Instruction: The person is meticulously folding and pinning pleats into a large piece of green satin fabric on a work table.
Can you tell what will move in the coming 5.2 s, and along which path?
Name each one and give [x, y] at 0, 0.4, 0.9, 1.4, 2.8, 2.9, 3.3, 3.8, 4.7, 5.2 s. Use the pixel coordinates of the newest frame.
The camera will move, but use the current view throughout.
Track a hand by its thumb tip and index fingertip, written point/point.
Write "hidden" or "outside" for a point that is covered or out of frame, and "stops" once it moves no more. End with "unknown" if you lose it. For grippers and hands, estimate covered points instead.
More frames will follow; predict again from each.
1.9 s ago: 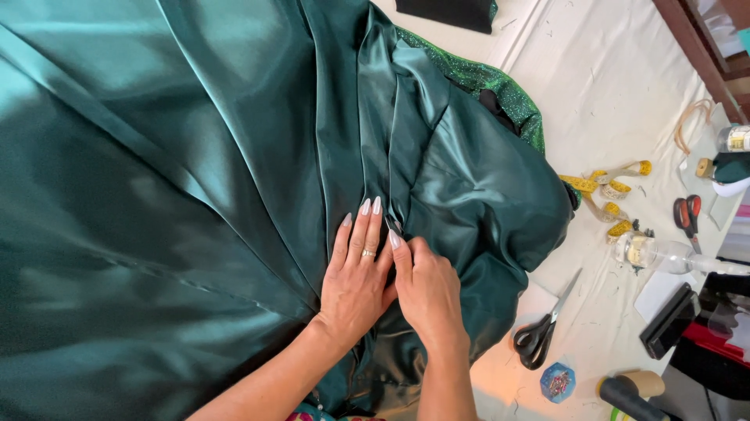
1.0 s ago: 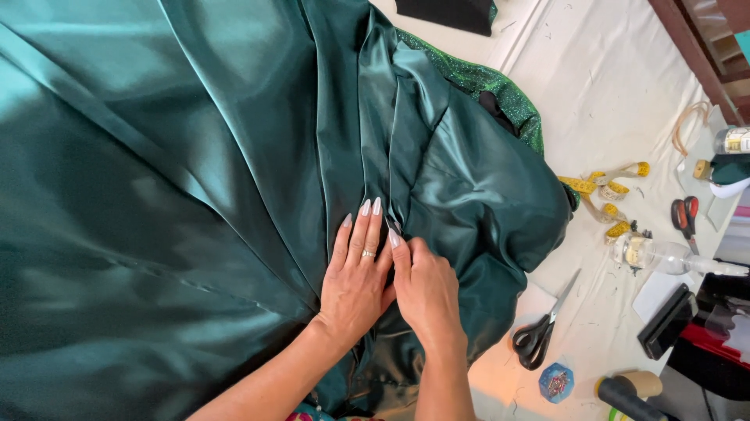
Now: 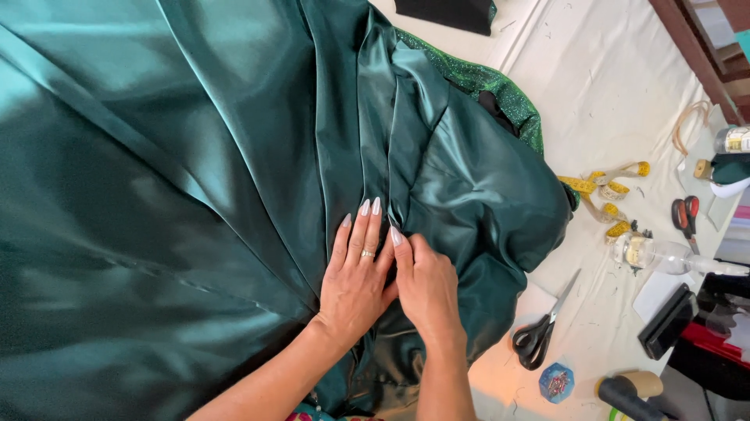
green satin garment: [274, 206] [274, 204] [277, 205] [279, 216] stops
blue thread snips: [395, 227] [411, 218] [413, 214] [427, 220] [409, 250] [409, 249] [405, 239] [406, 236] [430, 249] [417, 245]
left hand: [409, 270]/[396, 223] [411, 276]/[398, 223] [415, 277]/[395, 222] [420, 270]/[414, 234] [425, 290]/[412, 242] [425, 290]/[412, 241] [426, 289]/[411, 241] [427, 290]/[412, 241] [420, 271]/[411, 227] [427, 280]/[417, 239]
right hand: [397, 235]/[405, 265] [397, 221]/[411, 218] [402, 218]/[414, 217] [412, 218]/[414, 221] [413, 243]/[404, 276] [414, 243]/[403, 274] [413, 243]/[405, 272] [413, 241]/[404, 273] [436, 238]/[422, 271] [423, 240]/[414, 276]

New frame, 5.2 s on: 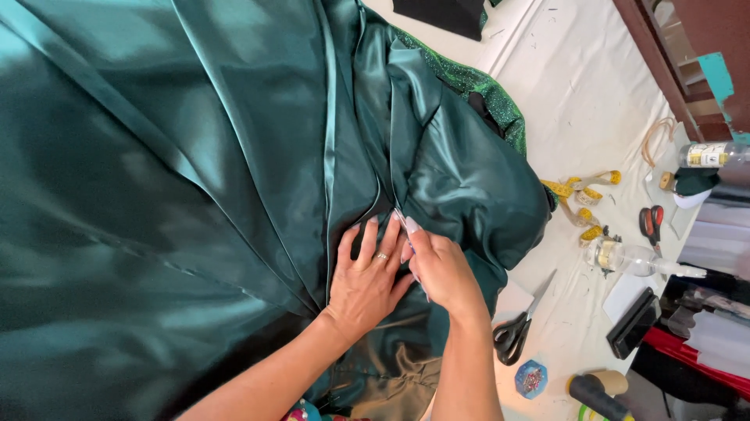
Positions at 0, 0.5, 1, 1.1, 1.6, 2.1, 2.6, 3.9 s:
green satin garment: [272, 207] [272, 208] [271, 208] [271, 207] [268, 195] stops
blue thread snips: [408, 235] [404, 228] [403, 226] [403, 225] [440, 227] [430, 195] [425, 196] [398, 235]
left hand: [415, 271]/[408, 230] [413, 272]/[405, 232] [413, 272]/[404, 232] [412, 272]/[405, 233] [370, 222]/[346, 200] [364, 193]/[346, 208] [372, 189]/[377, 179] [393, 251]/[398, 204]
right hand: [414, 231]/[403, 266] [413, 229]/[402, 261] [412, 231]/[402, 259] [411, 232]/[405, 259] [428, 240]/[428, 247] [404, 196]/[414, 204] [396, 195]/[409, 208] [397, 205]/[399, 256]

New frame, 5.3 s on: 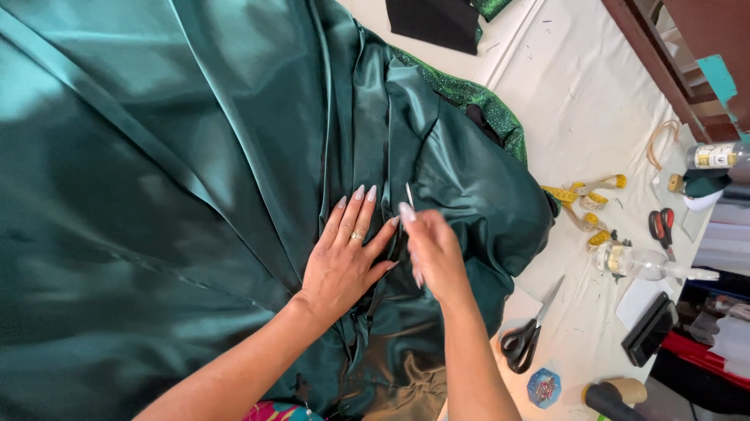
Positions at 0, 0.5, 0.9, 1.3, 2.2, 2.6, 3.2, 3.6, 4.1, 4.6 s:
blue thread snips: [412, 208] [421, 204] [427, 207] [404, 237] [402, 234] [401, 233] [424, 193] [427, 204] [429, 203] [421, 194]
left hand: [398, 262]/[401, 216] [396, 263]/[397, 208] [402, 268]/[391, 206] [402, 269]/[395, 211] [401, 270]/[394, 211] [403, 267]/[394, 210] [403, 268]/[395, 210] [402, 271]/[381, 203] [420, 270]/[393, 195] [402, 271]/[375, 186]
right hand: [407, 210]/[406, 227] [407, 199]/[412, 199] [411, 205]/[415, 207] [401, 213]/[389, 243] [400, 210]/[389, 242] [399, 212]/[389, 240] [414, 192]/[414, 215] [410, 189]/[416, 194] [409, 193]/[414, 200] [405, 184]/[411, 188]

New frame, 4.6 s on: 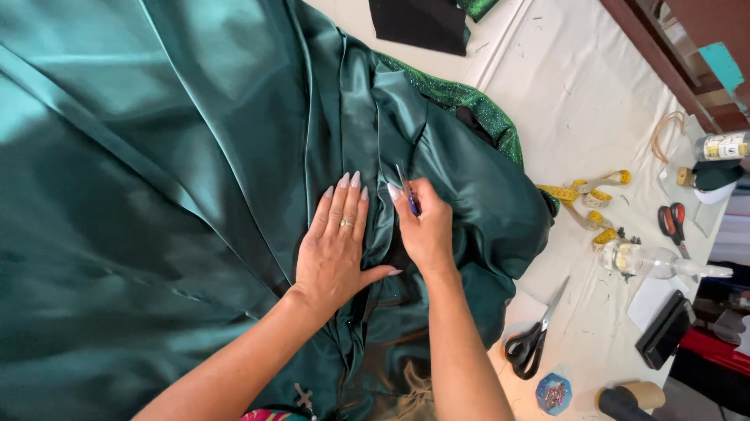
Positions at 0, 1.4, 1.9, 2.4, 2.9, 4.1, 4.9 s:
blue thread snips: [411, 199] [400, 232] [397, 229] [393, 226] [408, 192] [402, 225] [397, 218]
left hand: [395, 278]/[363, 193] [398, 281]/[390, 202] stops
right hand: [394, 190]/[401, 194] [389, 202]/[386, 237] [388, 202]/[382, 234] [387, 206]/[382, 234] [378, 195]/[409, 196] [391, 196]/[385, 228] [389, 195]/[386, 224]

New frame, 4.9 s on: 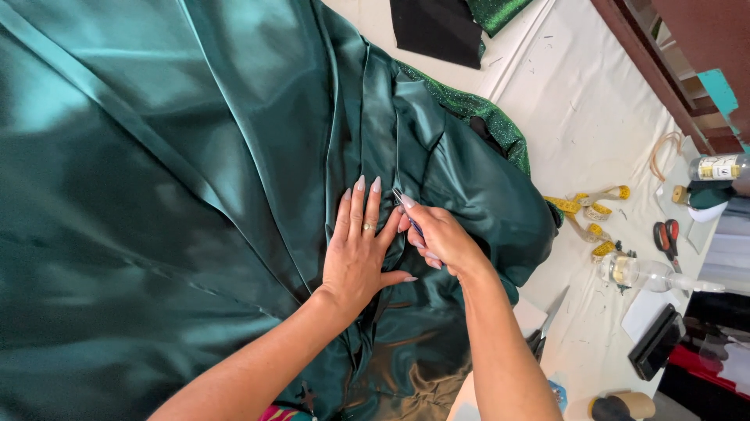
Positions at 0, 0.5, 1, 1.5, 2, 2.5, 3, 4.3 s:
green satin garment: [277, 216] [276, 215] [274, 211] [289, 205] [313, 213] [352, 214] [339, 229] [305, 228]
blue thread snips: [412, 222] [406, 213] [431, 194] [435, 190] [546, 278] stops
left hand: [412, 282]/[404, 206] [413, 281]/[404, 205] [391, 211]/[378, 171] [397, 215]/[385, 162] [407, 130]/[397, 79] [380, 40]/outside [416, 89]/[435, 49] [397, 261]/[409, 225]
right hand: [406, 199]/[401, 227] [405, 201]/[401, 227] [410, 187]/[432, 194] [425, 181]/[428, 183] [540, 286]/[571, 281] [388, 324]/[411, 287] [351, 389]/[366, 346] [414, 243]/[414, 241]

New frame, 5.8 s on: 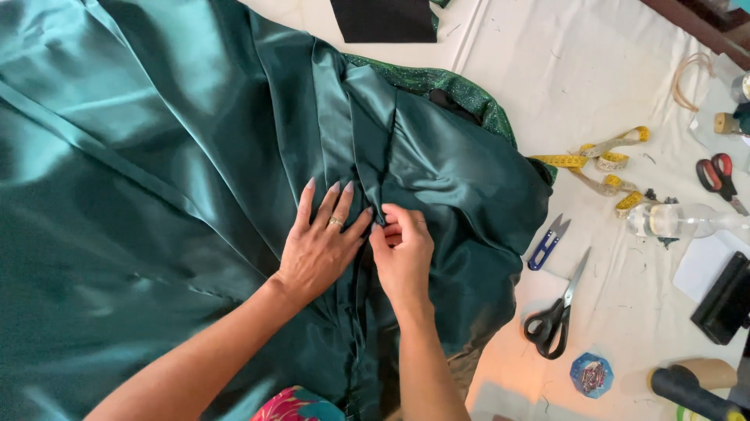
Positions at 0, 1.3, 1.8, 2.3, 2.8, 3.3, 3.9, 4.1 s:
green satin garment: [267, 213] [275, 210] [288, 210] [300, 211] [295, 211] [294, 214] [299, 212] [300, 210]
left hand: [365, 231]/[373, 206] [333, 209]/[347, 171] [351, 128]/[364, 101] [397, 175]/[395, 121] [342, 128]/[356, 100] [364, 173]/[367, 127] [358, 224]/[371, 190] [354, 227]/[368, 190]
right hand: [379, 225]/[385, 207] [363, 237]/[363, 209] [361, 242]/[361, 212] [346, 243]/[361, 214] [344, 250]/[359, 220] [345, 252]/[356, 225] [342, 266]/[348, 244] [406, 274]/[407, 259]

